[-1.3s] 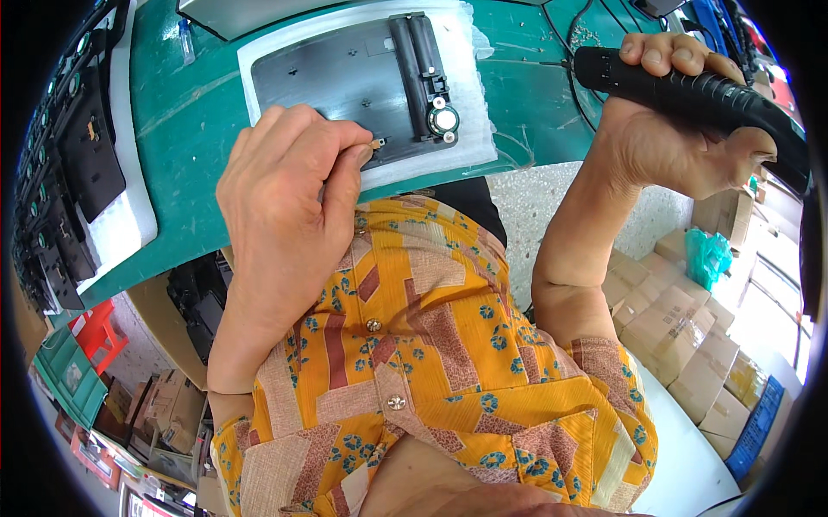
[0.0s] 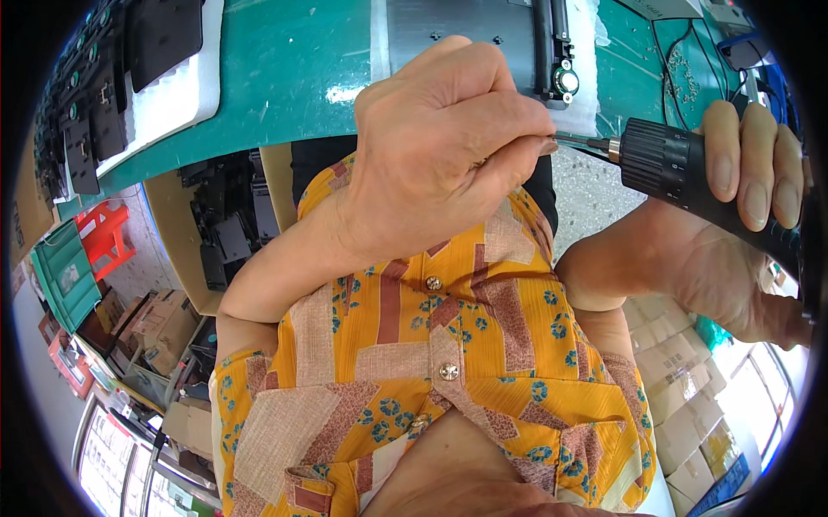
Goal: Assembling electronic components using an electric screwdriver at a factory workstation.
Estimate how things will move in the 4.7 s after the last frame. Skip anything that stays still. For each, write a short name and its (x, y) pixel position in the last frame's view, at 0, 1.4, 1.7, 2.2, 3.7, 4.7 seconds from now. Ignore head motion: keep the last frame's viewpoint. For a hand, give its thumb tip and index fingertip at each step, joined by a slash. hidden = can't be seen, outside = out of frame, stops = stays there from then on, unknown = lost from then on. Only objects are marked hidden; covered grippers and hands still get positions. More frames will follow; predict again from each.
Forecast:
black electric screwdriver: (705, 178) (713, 191) (703, 185) (702, 144) (673, 105) (737, 169)
black plastic panel with hinge: (485, 32) (485, 32) (485, 32) (485, 32) (493, 38) (477, 17)
left hand: (516, 136)/(538, 121) (530, 157)/(544, 126) (533, 155)/(545, 126) (476, 95)/(487, 74) (477, 86)/(484, 71) (482, 83)/(475, 78)

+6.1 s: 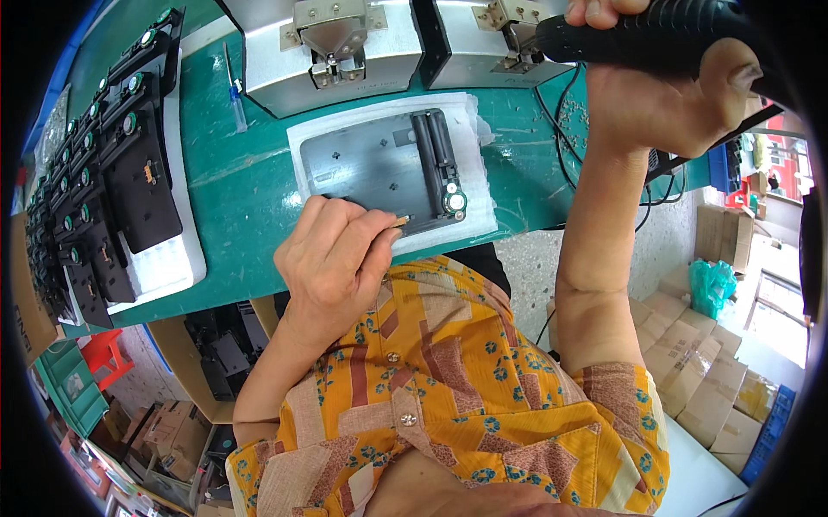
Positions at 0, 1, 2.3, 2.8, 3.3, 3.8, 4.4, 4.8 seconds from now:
black electric screwdriver: (660, 36) (594, 171) (483, 206) (497, 201) (466, 241) (424, 328) (599, 131) (545, 113)
black plastic panel with hinge: hidden (381, 175) (385, 174) (389, 169) (387, 175) (385, 163) (369, 150) (362, 134)
right hand: (754, 78)/outside (727, 231)/(640, 123) (652, 359)/(484, 197) (673, 326)/(483, 179) (624, 413)/(431, 249) (511, 484)/(361, 279) (641, 140)/(587, 73) (577, 98)/(528, 72)

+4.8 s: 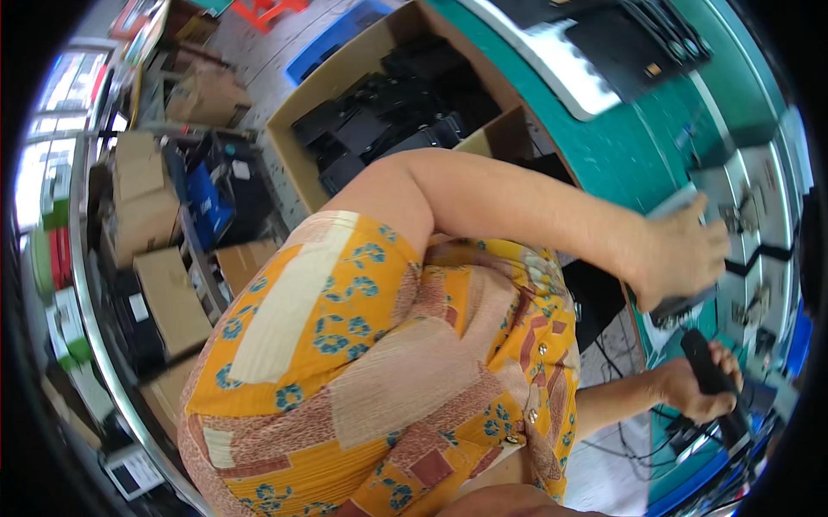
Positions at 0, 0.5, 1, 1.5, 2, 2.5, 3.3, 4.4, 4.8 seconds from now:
black electric screwdriver: (714, 385) (721, 396) (731, 392) (728, 392) (732, 384) (751, 397) (750, 387) (748, 401) (749, 402)
black plastic panel with hinge: (679, 265) (687, 311) (479, 195) (370, 142) (372, 146) (351, 138) (324, 130) (362, 100) (355, 95)
left hand: (658, 291)/(705, 263) (684, 326)/(718, 297) (491, 222)/(459, 122) (380, 142)/(377, 133) (373, 131)/(362, 112) (341, 122)/(347, 106) (303, 134)/(301, 126) (333, 105)/(320, 106) (337, 72)/(338, 67)
right hand: (729, 401)/(731, 363) (743, 409)/(740, 374) (755, 404)/(749, 380) (757, 403)/(751, 383) (763, 397)/(755, 379) unknown

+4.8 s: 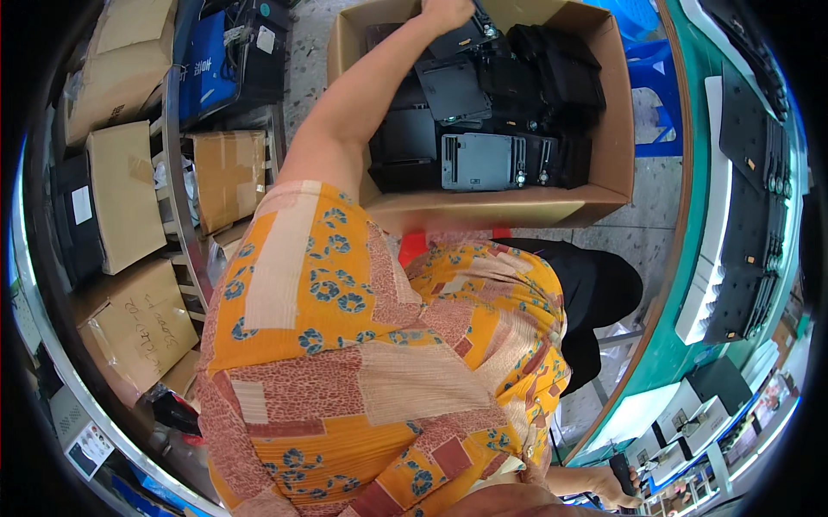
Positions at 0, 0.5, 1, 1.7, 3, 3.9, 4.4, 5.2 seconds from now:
black electric screwdriver: (624, 479) (625, 481) (625, 482) (615, 491) (608, 485) (607, 483) (611, 492) (610, 482)
black plastic panel with hinge: hidden hidden hidden hidden (718, 96) (702, 64) (632, 397) (630, 386)
left hand: outside (478, 17)/outside (484, 22)/(493, 14) (491, 52)/(480, 30) (692, 46)/(674, 37) (674, 14)/outside (661, 359)/(661, 348) (660, 363)/(662, 356)

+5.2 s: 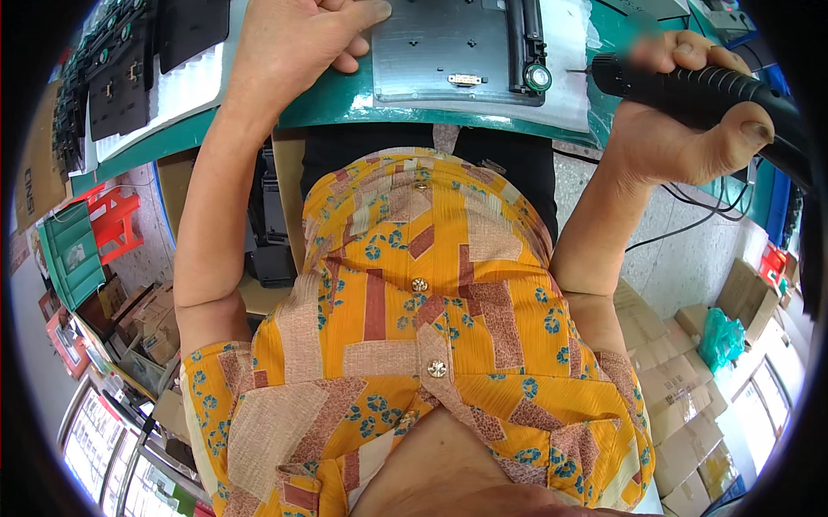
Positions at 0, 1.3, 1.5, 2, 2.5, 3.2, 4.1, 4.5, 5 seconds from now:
black plastic panel with hinge: (455, 49) (439, 21) (439, 21) (439, 21) (439, 21) (438, 23) (455, 37) stops
left hand: (388, 8)/(375, 9) (505, 84)/(522, 63) (514, 69)/(535, 56) (512, 89)/(531, 66) (471, 90)/(480, 74) (481, 117)/(521, 94) (521, 138)/(549, 109) (527, 139)/(553, 107) (532, 136)/(559, 109)
right hand: (756, 164)/(714, 55) (779, 247)/(748, 88) (776, 250)/(745, 88) (772, 247)/(748, 98) unknown

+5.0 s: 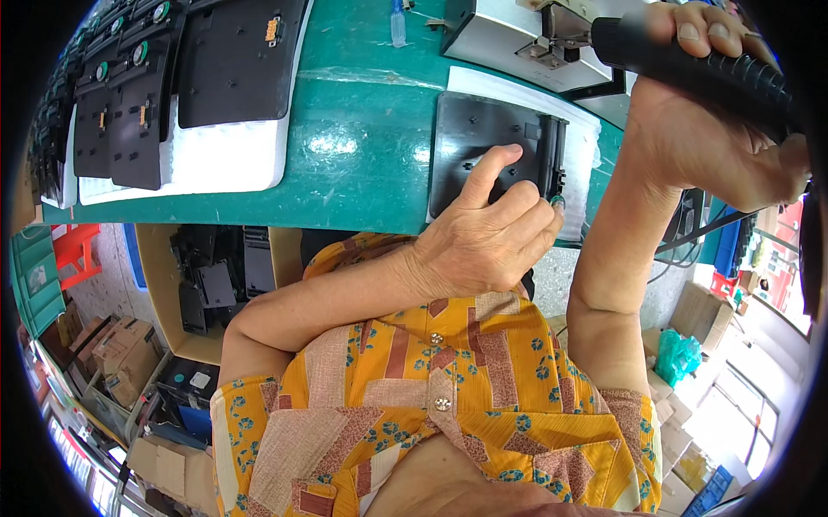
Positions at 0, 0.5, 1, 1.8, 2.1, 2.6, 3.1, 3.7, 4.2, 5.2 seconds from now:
black electric screwdriver: (701, 75) (699, 75) (701, 82) (703, 85) (700, 139) (684, 215) (676, 216) (672, 221) (664, 225) (703, 81)
left hand: (532, 231)/(556, 213) (533, 233)/(555, 212) (534, 234)/(556, 213) (532, 232)/(554, 211) (530, 237)/(553, 214) (528, 224)/(559, 207) (527, 234)/(538, 209) (528, 233)/(543, 214) (526, 231)/(553, 213) (531, 224)/(550, 213)
right hand: (785, 196)/(733, 60) (789, 213)/(744, 77) (789, 220)/(742, 75) (786, 217)/(751, 81) (780, 266)/(765, 134) (739, 316)/(733, 215) (731, 317)/(728, 217) (730, 351)/(722, 235) (719, 383)/(698, 207) (786, 218)/(748, 90)

